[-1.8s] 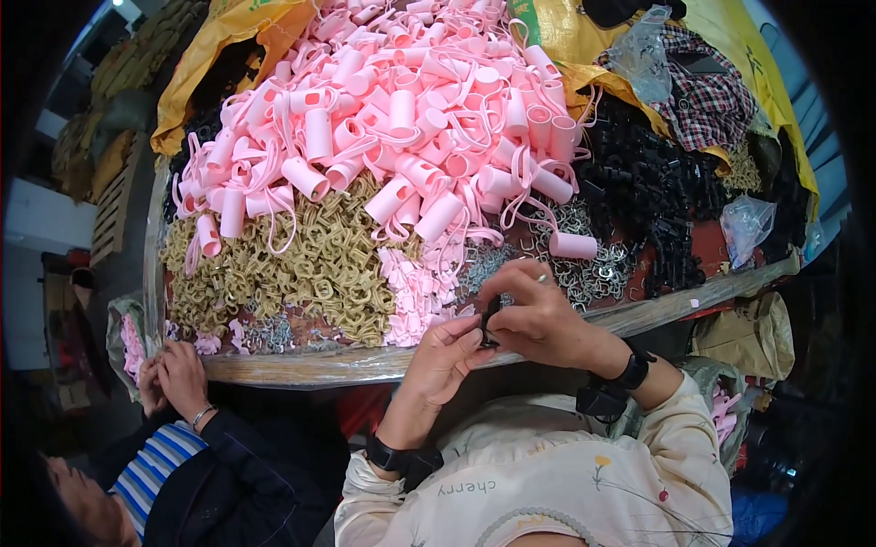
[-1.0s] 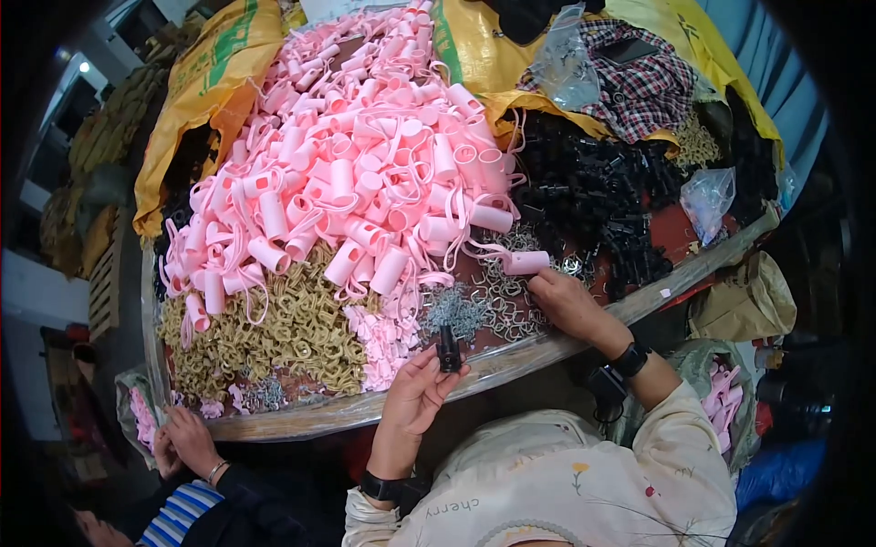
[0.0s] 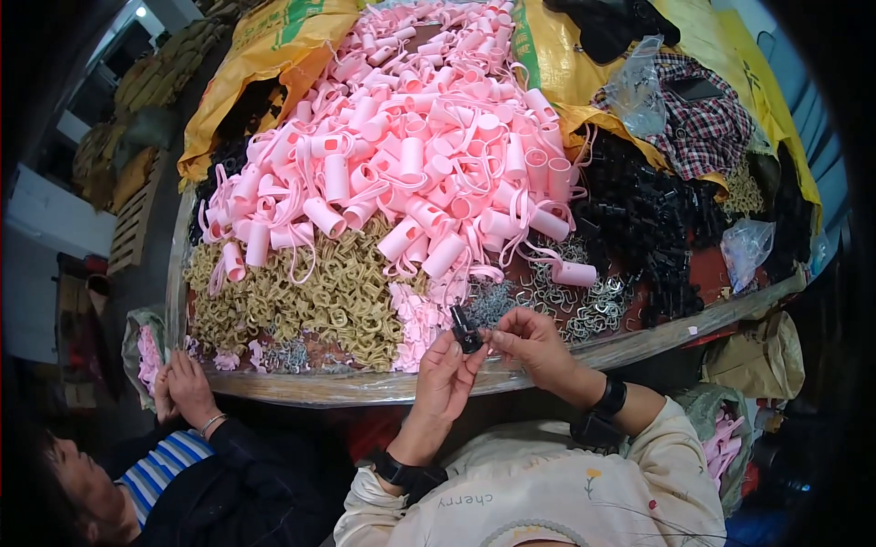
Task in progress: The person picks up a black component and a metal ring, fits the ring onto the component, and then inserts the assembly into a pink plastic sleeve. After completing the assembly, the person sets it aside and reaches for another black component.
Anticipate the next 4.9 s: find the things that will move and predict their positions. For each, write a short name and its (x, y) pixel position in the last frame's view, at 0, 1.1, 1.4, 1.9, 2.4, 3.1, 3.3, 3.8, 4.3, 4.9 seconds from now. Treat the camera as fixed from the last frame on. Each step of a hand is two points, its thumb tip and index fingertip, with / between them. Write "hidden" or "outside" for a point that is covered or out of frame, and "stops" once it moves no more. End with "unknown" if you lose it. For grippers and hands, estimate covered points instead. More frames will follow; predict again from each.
black plastic component: (465, 331) (464, 337) (465, 340) (460, 349) (449, 358) (381, 374) (375, 363) (417, 339) (436, 337) (455, 350)
small metal ring: (486, 335) (473, 348) (472, 353) (464, 365) hidden hidden hidden hidden hidden hidden
tan plastic clip: hidden hidden hidden hidden hidden hidden (393, 334) (424, 336) (458, 338) (463, 358)
left hand: (457, 347)/(469, 328) (452, 353)/(465, 336) (452, 356)/(468, 342) (451, 366)/(463, 351) (444, 375)/(453, 360) (377, 388)/(383, 374) (374, 377)/(378, 365) (412, 356)/(418, 339) (429, 355)/(439, 337) (451, 357)/(459, 342)
right hand: (495, 336)/(497, 334) (484, 347)/(486, 341) (479, 350)/(482, 344) (481, 366)/(477, 360) (473, 383)/(464, 373) (409, 347)/(406, 348) (404, 338)/(416, 335) (432, 359)/(432, 348) (458, 343)/(456, 329) (461, 360)/(455, 356)

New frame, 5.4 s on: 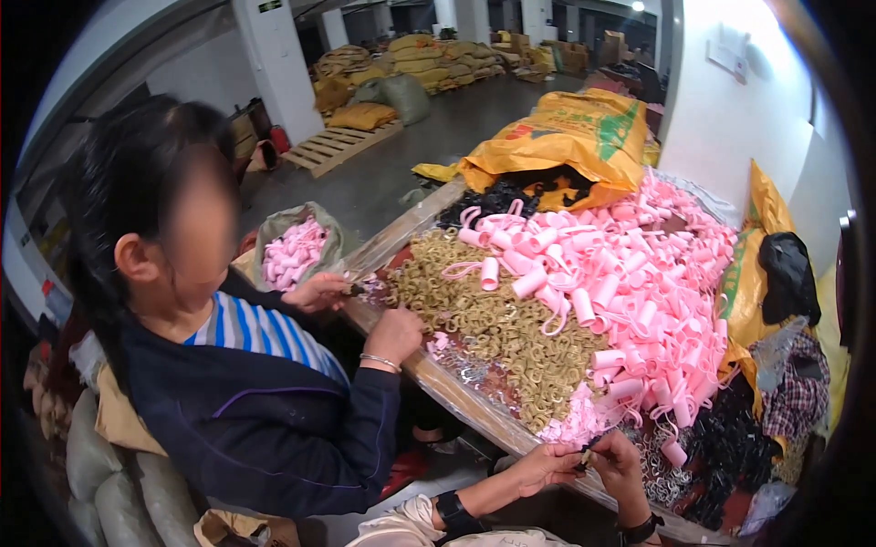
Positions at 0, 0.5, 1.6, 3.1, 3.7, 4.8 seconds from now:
black plastic component: (587, 451) (564, 433) (568, 430) (547, 435) (582, 450) (609, 461)
pink plastic sleeve with strap: (675, 453) (675, 453) (675, 453) (675, 453) (675, 453) (711, 466)
tan plastic clip: (584, 459) (561, 443) (565, 439) (544, 445) (578, 458) (600, 464)
small pink button: hidden hidden hidden hidden (582, 465) (602, 466)
left hand: (576, 455)/(584, 454) (559, 444)/(566, 439) (559, 439)/(563, 433) (539, 444)/(546, 440) (567, 459)/(575, 451) (599, 460)/(606, 455)
right hand: (592, 454)/(599, 451) (626, 467)/(634, 460) (611, 459)/(609, 454) (573, 449)/(580, 444) (587, 467)/(591, 455) (717, 467)/(723, 450)

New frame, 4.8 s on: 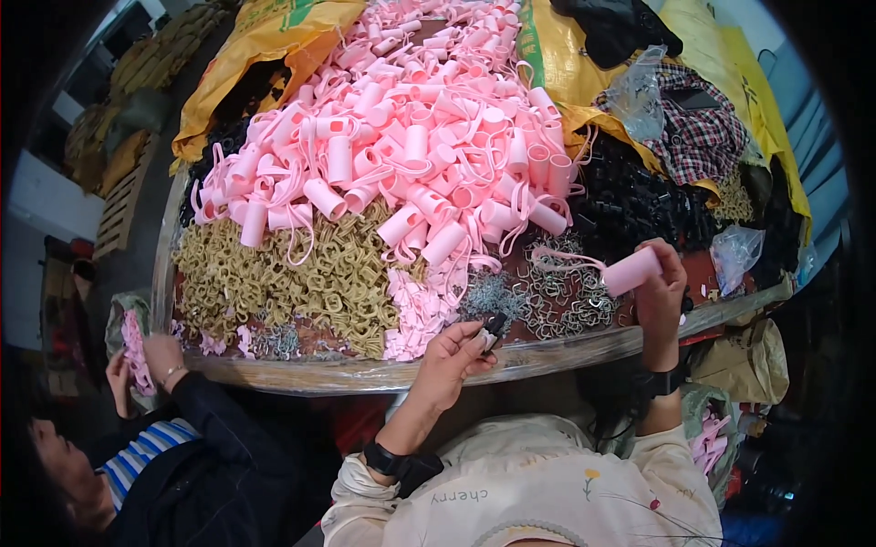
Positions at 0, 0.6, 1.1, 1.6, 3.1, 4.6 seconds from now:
black plastic component: (491, 331) (491, 358) hidden hidden hidden hidden
pink plastic sleeve with strap: (631, 271) (513, 359) (539, 383) (729, 442) hidden hidden
black plastic component: hidden hidden hidden hidden (447, 333) (502, 338)
tan plastic clip: (483, 341) (489, 359) hidden hidden hidden hidden
left hand: (478, 339)/(484, 324) (489, 359)/(493, 340) (515, 362)/(516, 330) (577, 289)/(587, 263) (460, 340)/(459, 324) (484, 347)/(497, 328)
right hand: (642, 271)/(637, 244) (513, 342)/(504, 335) (529, 407)/(509, 361) (729, 434)/(740, 429) (522, 324)/(524, 320) (510, 352)/(514, 348)

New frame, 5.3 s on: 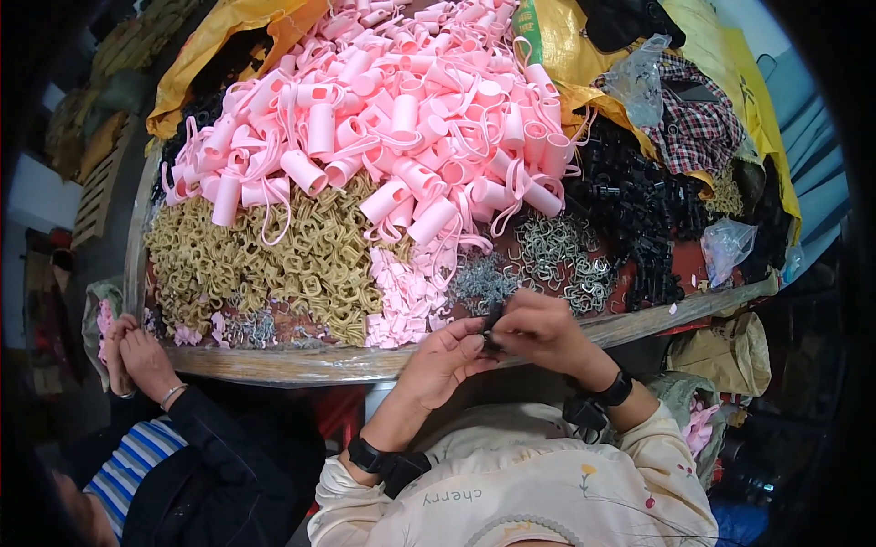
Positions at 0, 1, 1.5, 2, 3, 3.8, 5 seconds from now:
black plastic component: (493, 328) (488, 319) (482, 315) (479, 319) (431, 330) (441, 339) (411, 352)
small metal ring: hidden hidden hidden (500, 327) (458, 339) (446, 353) (416, 368)
left hand: (475, 339)/(492, 321) (469, 329)/(484, 317) (466, 326)/(481, 312) (463, 334)/(480, 313) (417, 351)/(432, 323) (425, 355)/(442, 335) (402, 366)/(414, 349)
right hand: (506, 334)/(510, 325) (577, 252)/(574, 252) (565, 267)/(569, 267) (513, 330)/(513, 324) (466, 333)/(467, 329) (456, 347)/(462, 346) (431, 373)/(425, 367)

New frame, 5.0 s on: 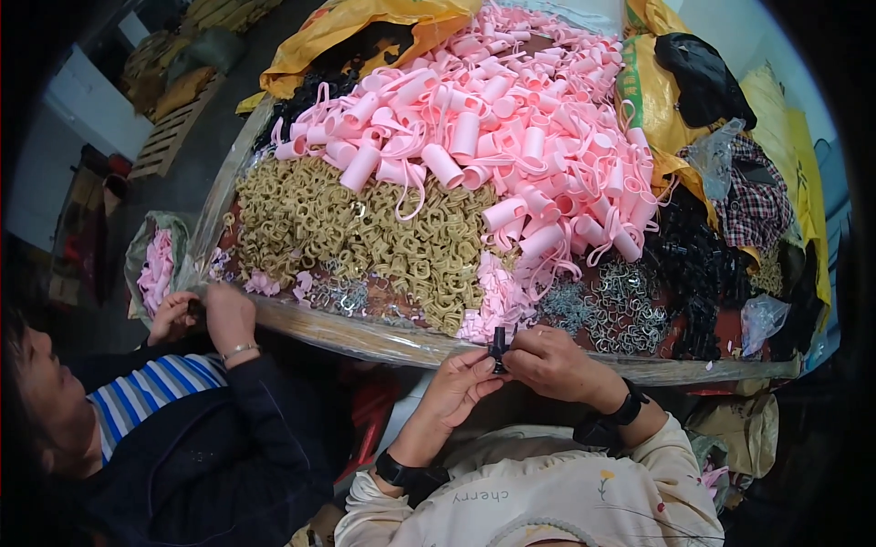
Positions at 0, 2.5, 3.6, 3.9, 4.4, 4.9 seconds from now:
black plastic component: (500, 350) (429, 345) (490, 362) (481, 356) (451, 338) (477, 335)
tan plastic clip: hidden hidden (493, 370) (480, 369) (453, 350) (481, 348)
left hand: (486, 361)/(498, 350) (422, 358)/(431, 346) (476, 372)/(486, 356) (478, 370)/(485, 357) (449, 354)/(452, 344) (472, 352)/(475, 335)
right hand: (514, 371)/(513, 364) (470, 317)/(472, 312) (504, 365)/(503, 359) (516, 362)/(520, 357) (498, 331)/(495, 324) (507, 349)/(494, 342)

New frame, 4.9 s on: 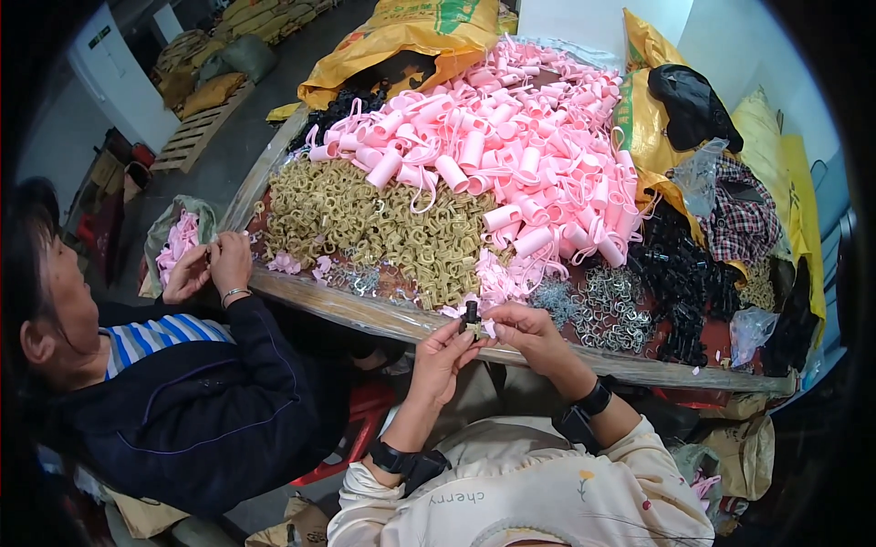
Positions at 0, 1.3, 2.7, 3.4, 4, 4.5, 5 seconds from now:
black plastic component: (472, 319) (515, 325) (507, 332) (516, 353) hidden hidden hidden
pink plastic sleeve with strap: (612, 252) (615, 247) (550, 336) (543, 353) (580, 388) (714, 497) hidden
tan plastic clip: (475, 331) (509, 335) (496, 335) (511, 356) hidden hidden hidden
small pink button: (490, 328) (511, 336) (498, 336) hidden hidden hidden hidden
left hand: (466, 333)/(470, 320) (506, 331)/(514, 330) (493, 337)/(502, 322) (516, 355)/(520, 339) (562, 367)/(568, 346) (635, 365)/(643, 349) (661, 350)/(670, 342)
right hand: (497, 328)/(486, 322) (604, 263)/(610, 246) (546, 346)/(543, 321) (527, 375)/(525, 348) (561, 402)/(572, 345) (701, 489)/(717, 485) (682, 440)/(698, 433)

